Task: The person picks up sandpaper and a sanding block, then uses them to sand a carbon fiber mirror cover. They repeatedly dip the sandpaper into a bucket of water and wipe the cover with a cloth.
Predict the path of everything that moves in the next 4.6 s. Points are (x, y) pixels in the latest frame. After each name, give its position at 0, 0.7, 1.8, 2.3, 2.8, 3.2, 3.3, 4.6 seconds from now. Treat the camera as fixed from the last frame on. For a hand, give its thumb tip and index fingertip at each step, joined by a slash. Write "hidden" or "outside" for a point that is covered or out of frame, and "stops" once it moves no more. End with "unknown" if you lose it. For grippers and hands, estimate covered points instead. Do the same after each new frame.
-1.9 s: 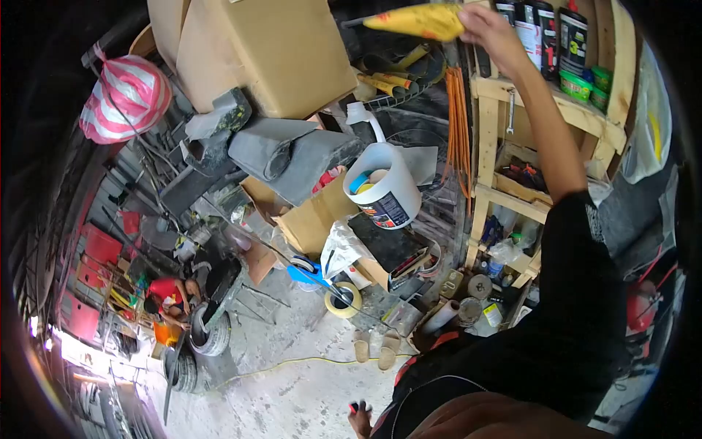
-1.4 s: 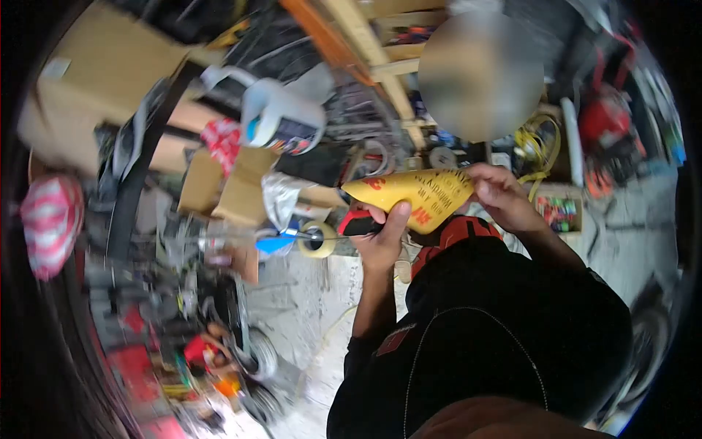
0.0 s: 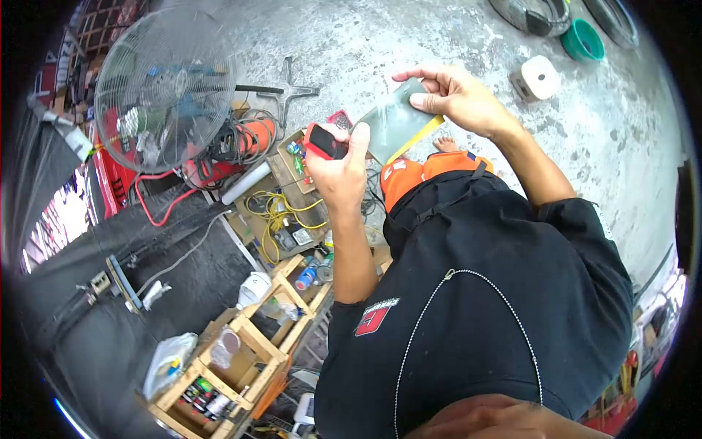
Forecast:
yellow-backed gray sandpaper: (399, 121) (382, 68) (425, 19) outside outside outside outside outside
red and black sanding block: (326, 142) (345, 59) (370, 13) outside outside outside outside outside
left hand: (365, 130)/(339, 135) (351, 62)/(345, 59) (401, 14)/(385, 13) outside outside outside outside outside
right hand: (412, 106)/(393, 81) (404, 73)/(407, 38) (420, 6)/(424, 12) outside outside outside outside outside

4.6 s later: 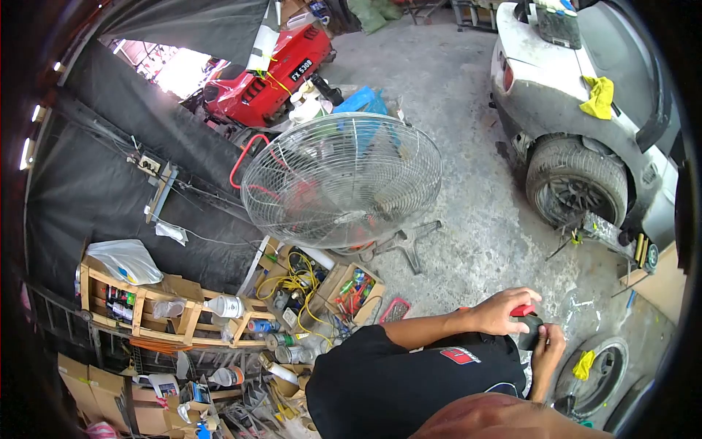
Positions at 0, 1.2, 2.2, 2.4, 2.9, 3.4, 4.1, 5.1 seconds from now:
yellow-backed gray sandpaper: (530, 333) (528, 314) (500, 299) (504, 310) (487, 420) outside outside hidden
red and black sanding block: (523, 311) (504, 267) (547, 317) (533, 342) (509, 414) outside outside hidden
left hand: (524, 326)/(524, 309) (521, 287)/(512, 276) (496, 271)/(499, 261) (508, 277)/(513, 269) (511, 401)/(520, 394) outside outside unknown
right hand: (545, 326)/(545, 330) (548, 319)/(555, 305) (548, 324)/(559, 301) (526, 351)/(550, 331) (486, 418)/(520, 409) outside outside unknown

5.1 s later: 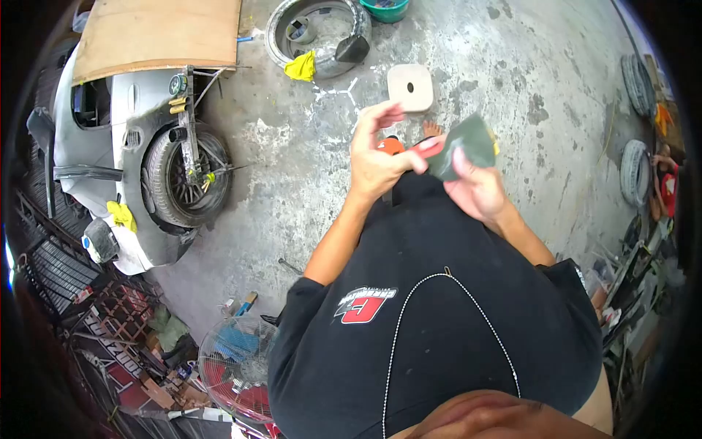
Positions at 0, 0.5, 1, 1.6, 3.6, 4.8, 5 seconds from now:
yellow-backed gray sandpaper: (467, 146) (386, 47) outside outside hidden (375, 21) (374, 33)
red and black sanding block: (430, 145) (363, 61) outside (375, 0) hidden (365, 25) (365, 38)
carbon fiber mirror cover: (352, 49) (352, 49) (352, 49) (352, 49) (357, 58) (363, 45) (373, 44)
left hand: (434, 166)/(395, 102) (364, 68)/(343, 51) (334, 9)/(329, 8) (350, 52)/(344, 50) (348, 62)/(357, 58) (350, 45)/(363, 41) (357, 45)/(369, 45)
right hand: (457, 152)/(436, 135) (372, 55)/(364, 46) outside/(332, 4) (381, 3)/(375, 1) (397, 9)/(392, 6) (373, 28)/(366, 25) (373, 38)/(367, 38)

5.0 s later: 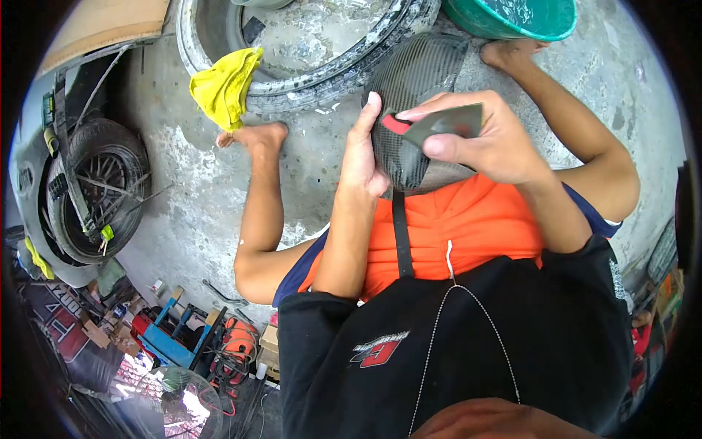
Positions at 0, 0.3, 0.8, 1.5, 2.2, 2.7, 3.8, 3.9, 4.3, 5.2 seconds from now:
yellow-backed gray sandpaper: (446, 123) (438, 119) (386, 26) outside (432, 56) (404, 78) (386, 75) (428, 24) (387, 68) (431, 28)
red and black sanding block: (396, 124) (387, 112) (334, 22) (362, 33) (383, 42) (368, 50) (354, 42) (355, 40) (356, 35) (398, 11)
carbon fiber mirror cover: (412, 99) (408, 91) (354, 63) (378, 38) (376, 37) (380, 32) (373, 62) (384, 50) (371, 55) (380, 37)
left hand: (363, 93)/(402, 97) (353, 108)/(383, 102) (381, 81)/(313, 43) (384, 74)/(341, 44) (389, 65)/(347, 28) (384, 68)/(350, 34) (399, 62)/(359, 37) (397, 57)/(359, 35) (399, 65)/(356, 37) (388, 71)/(353, 34)
right hand: (429, 152)/(407, 122) (415, 141)/(396, 108) (369, 41)/(343, 22) outside (430, 57)/(396, 34) (407, 48)/(381, 30) (391, 52)/(372, 31) (413, 40)/(392, 12) (391, 69)/(362, 46) (406, 31)/(405, 9)

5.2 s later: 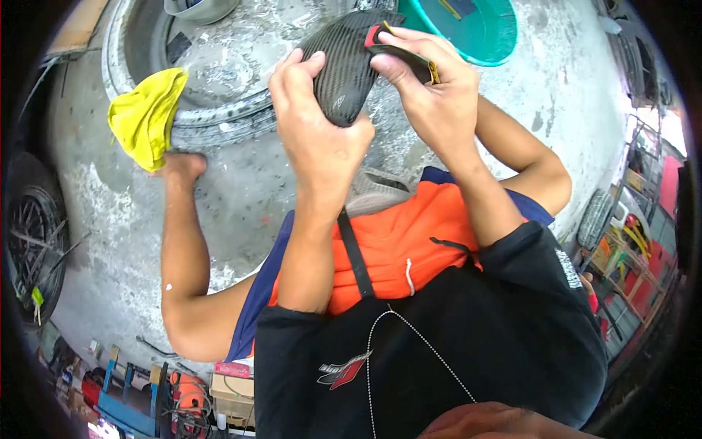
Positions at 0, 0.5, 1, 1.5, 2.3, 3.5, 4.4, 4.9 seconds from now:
yellow-backed gray sandpaper: (408, 60) (382, 118) (387, 128) (382, 127) (409, 88) (356, 126) (371, 143) (402, 76)
red and black sanding block: (375, 37) (351, 77) (352, 88) (347, 84) (373, 52) (328, 80) (340, 98) (368, 41)
right hand: (378, 60)/(385, 36) (367, 118)/(356, 86) (374, 103)/(364, 77) (374, 119)/(362, 93) (390, 79)/(387, 56) (369, 91)/(358, 72) (378, 104)/(367, 81) (385, 81)/(377, 63)

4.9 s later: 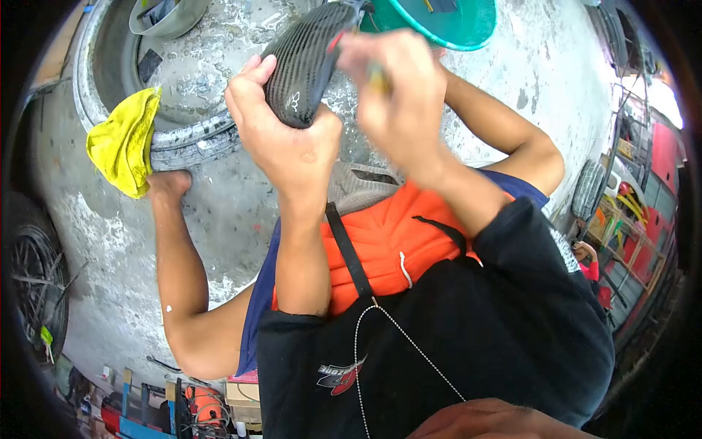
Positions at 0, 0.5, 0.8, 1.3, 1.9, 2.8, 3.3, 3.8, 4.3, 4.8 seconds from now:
yellow-backed gray sandpaper: (376, 75) (369, 55) (338, 150) (361, 57) (343, 78) (324, 117) (332, 132) (313, 118) (338, 131) (373, 24)
red and black sanding block: (336, 42) (316, 51) (293, 143) (308, 60) (287, 78) (275, 86) (288, 95) (262, 89) (290, 95) (330, 15)
carbon fiber mirror cover: (306, 61) (299, 66) (294, 62) (294, 84) (292, 90) (289, 55) (288, 59) (289, 59) (290, 60) (305, 65)
left hand: (312, 100)/(275, 62) (319, 93)/(278, 49) (319, 91)/(290, 47) (331, 80)/(272, 51) (308, 82)/(264, 51) (310, 71)/(260, 48) (317, 72)/(262, 45) (316, 72)/(267, 46) (307, 70)/(263, 45) (313, 81)/(276, 50)
right hand: (359, 81)/(348, 65) (345, 52)/(327, 33) (331, 105)/(295, 106) (338, 79)/(315, 84) (316, 87)/(282, 79) (290, 100)/(273, 93) (295, 111)/(282, 102) (284, 107)/(259, 97) (311, 111)/(291, 103) (338, 61)/(339, 38)

